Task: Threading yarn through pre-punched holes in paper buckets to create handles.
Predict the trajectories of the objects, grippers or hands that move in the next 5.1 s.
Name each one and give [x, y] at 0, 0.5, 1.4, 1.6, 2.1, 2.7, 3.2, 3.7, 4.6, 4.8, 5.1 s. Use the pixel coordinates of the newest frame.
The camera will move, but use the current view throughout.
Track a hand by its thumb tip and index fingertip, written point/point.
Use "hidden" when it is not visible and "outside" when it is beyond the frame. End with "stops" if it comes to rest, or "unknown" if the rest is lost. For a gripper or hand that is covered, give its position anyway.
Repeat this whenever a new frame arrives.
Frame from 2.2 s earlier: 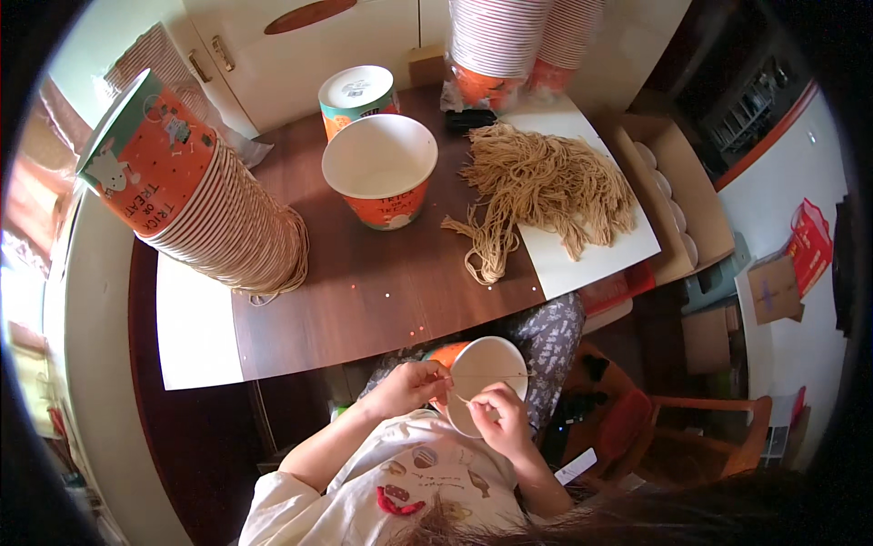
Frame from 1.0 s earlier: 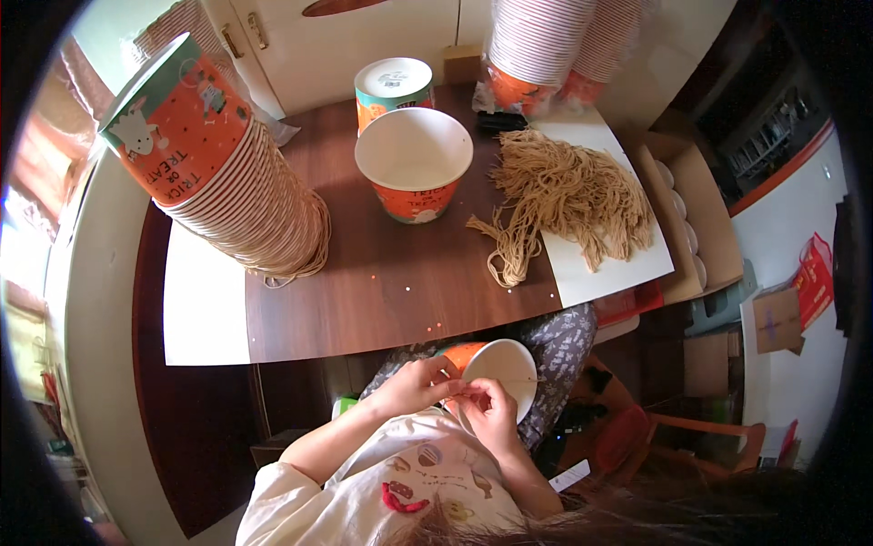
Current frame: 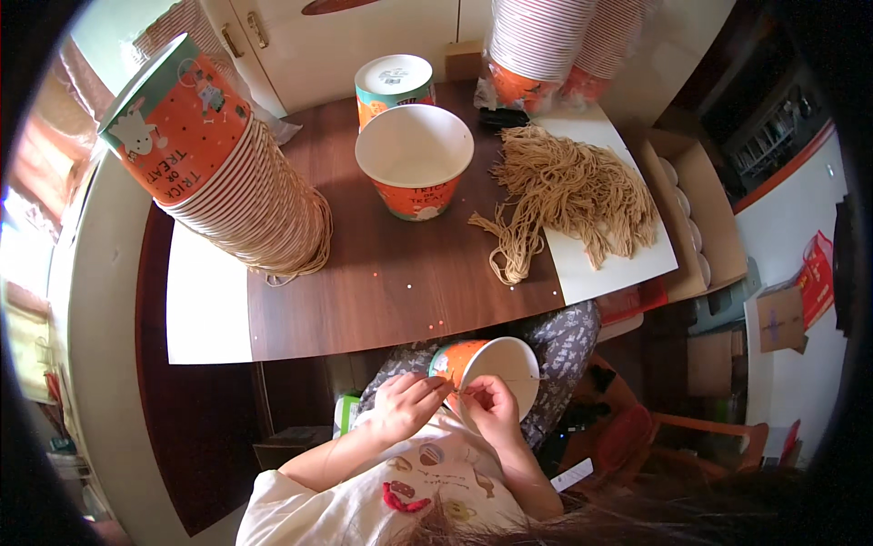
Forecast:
left hand: [439, 398]/[447, 386] [446, 395]/[452, 387] [451, 399]/[451, 388] [451, 399]/[451, 386] [449, 394]/[449, 383] [451, 399]/[450, 390] [451, 399]/[450, 388] [456, 404]/[456, 389] [453, 397]/[457, 395] [455, 397]/[460, 393] [459, 395]/[464, 393]

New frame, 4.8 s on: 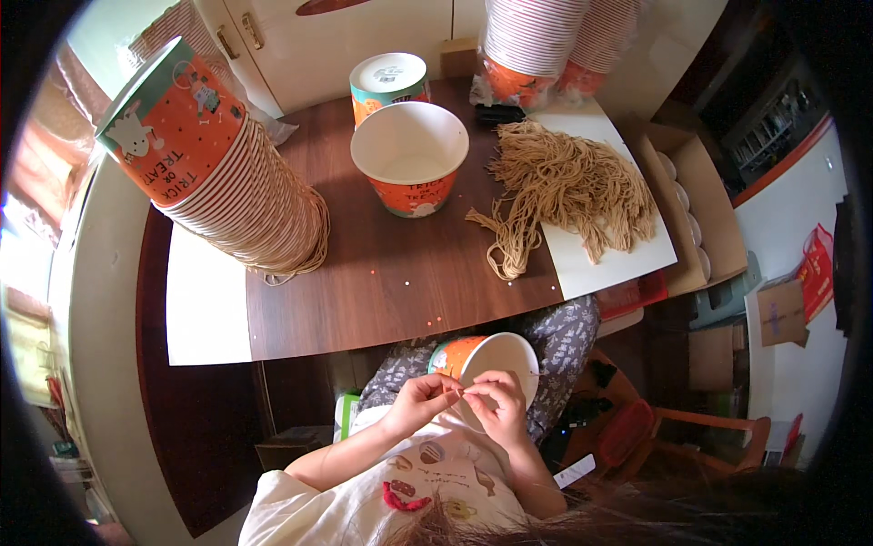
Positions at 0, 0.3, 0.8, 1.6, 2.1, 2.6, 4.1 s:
tan yarn strand: [462, 392] [468, 392] [483, 397] stops
left hand: [455, 393]/[460, 390] [459, 392]/[464, 390] [471, 400]/[471, 392] [478, 397]/[483, 389] [478, 402]/[477, 395] stops
right hand: [468, 394]/[473, 387] [472, 397]/[476, 392] [489, 398]/[488, 397] stops

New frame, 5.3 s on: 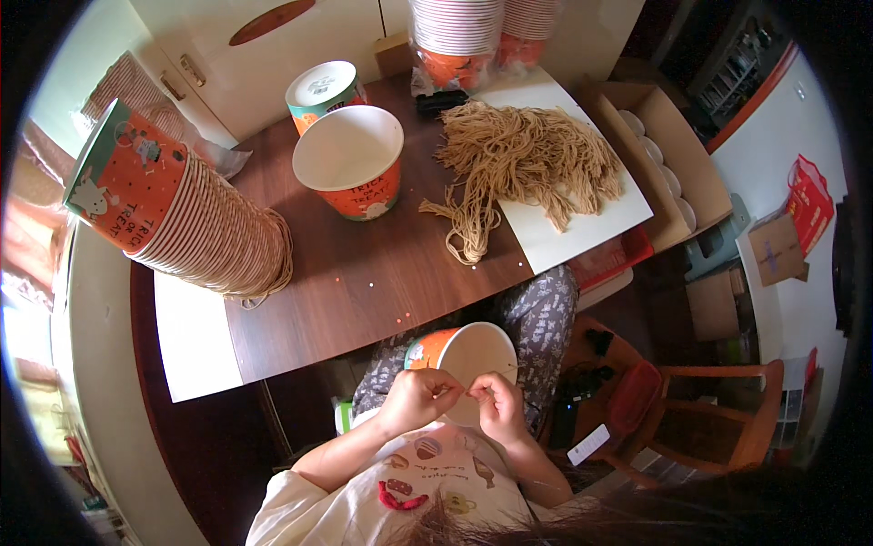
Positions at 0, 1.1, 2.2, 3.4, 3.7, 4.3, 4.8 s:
tan yarn strand: [467, 390] [471, 386] [465, 384] [463, 380] [466, 376] [459, 388] [445, 404]
left hand: [454, 391]/[457, 389] [461, 394]/[463, 384] [458, 388]/[457, 383] [457, 377]/[454, 378] [448, 370]/[448, 365] [451, 391]/[456, 385] [423, 375]/[422, 370]
right hand: [472, 387]/[474, 386] [478, 387]/[480, 371] [468, 393]/[472, 382] [466, 385]/[469, 381] [477, 381]/[479, 375] [465, 388]/[469, 386] [471, 433]/[475, 432]

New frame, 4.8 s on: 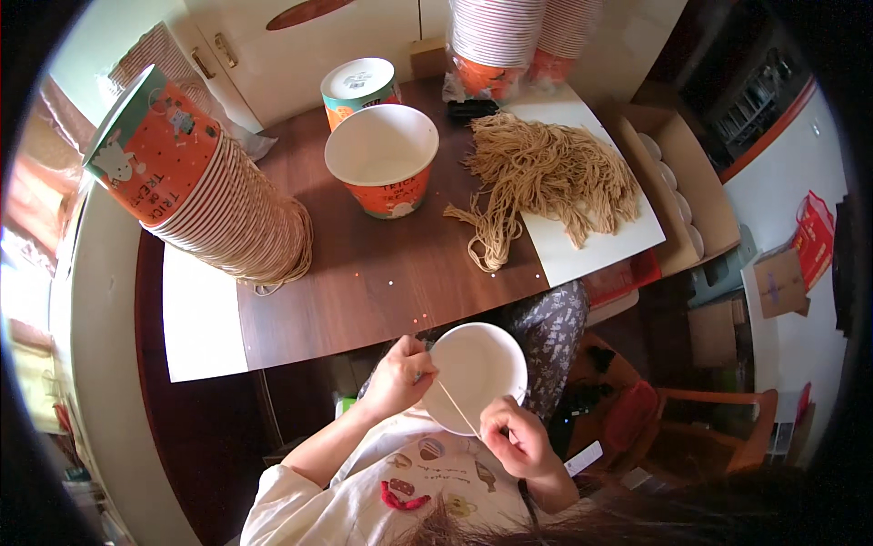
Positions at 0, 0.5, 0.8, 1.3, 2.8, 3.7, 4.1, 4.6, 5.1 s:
orange paper bucket: [473, 377] [477, 387] [474, 391] [480, 388] [480, 377] [479, 375] [473, 392] [470, 383] [218, 171]
tan yarn strand: [456, 405] [464, 416] [462, 421] [478, 406] [451, 396] [449, 397] [450, 443] [428, 432] [261, 438]
left hand: [434, 376]/[434, 371] [440, 392]/[438, 379] [438, 397]/[435, 384] [436, 393]/[436, 385] [442, 400]/[442, 393] [443, 401]/[442, 390] [425, 392]/[430, 389] [425, 392]/[419, 391] [172, 331]/[169, 340]
right hand: [482, 435]/[485, 435] [494, 447]/[495, 443] [489, 449]/[490, 446] [503, 430]/[515, 416] [457, 397]/[461, 392] [453, 404]/[457, 397] [471, 467]/[464, 458] [432, 474]/[418, 463] [330, 483]/[279, 498]

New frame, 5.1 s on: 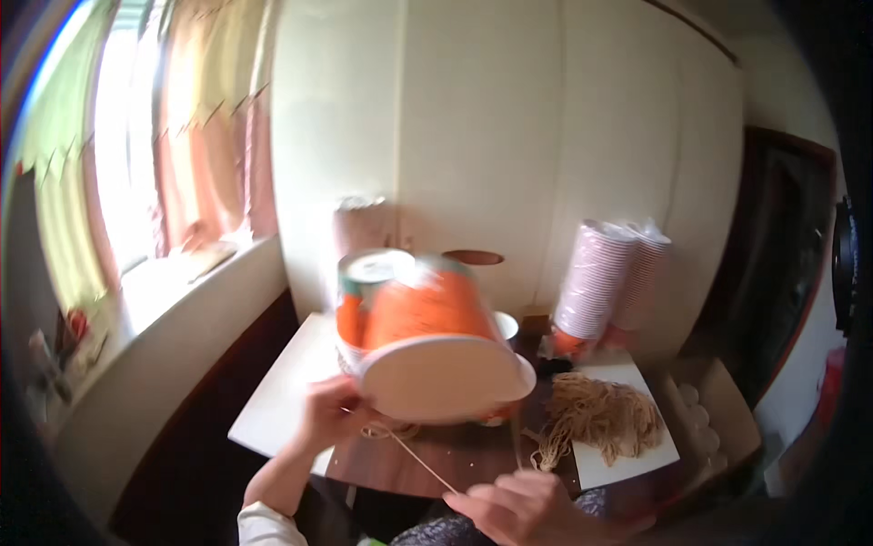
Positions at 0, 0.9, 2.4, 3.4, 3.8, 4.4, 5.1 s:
orange paper bucket: [436, 341] [401, 248] [393, 292] stops
tan yarn strand: [434, 474] [428, 328] [402, 415] hidden hidden hidden hidden
orange paper bucket: [516, 386] [516, 386] [516, 386] [508, 382] [524, 445] [498, 545] [507, 538]
left hand: [382, 401]/[377, 404] [355, 283]/[346, 282] [388, 303]/[385, 268] [493, 397]/[494, 383] [508, 491]/[508, 486] outside [538, 453]/[538, 451]
right hand: [478, 500]/[458, 491] [418, 341]/[406, 328] [411, 425]/[412, 415] outside [594, 541]/[582, 523] [525, 536]/[530, 521] [535, 527]/[540, 518]

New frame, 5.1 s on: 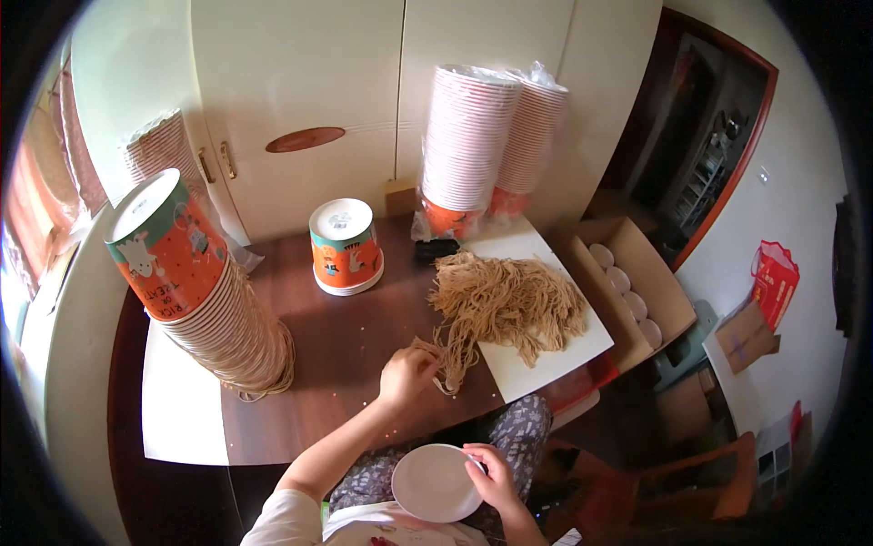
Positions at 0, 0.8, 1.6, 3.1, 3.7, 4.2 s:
small bundle of tan yarn: [447, 360] [438, 401] [373, 322] stops
tan yarn strand: hidden [450, 441] [582, 472] [400, 495] stops
left hand: [435, 370]/[433, 368] [416, 444]/[411, 428] [343, 369]/[341, 362] [379, 494]/[381, 489] [388, 495]/[389, 490] [389, 495]/[390, 490]
right hand: [465, 462]/[465, 450] [485, 450]/[472, 450] [626, 476]/[619, 472] [409, 492]/[409, 494] [403, 488]/[403, 486] [404, 485]/[404, 485]

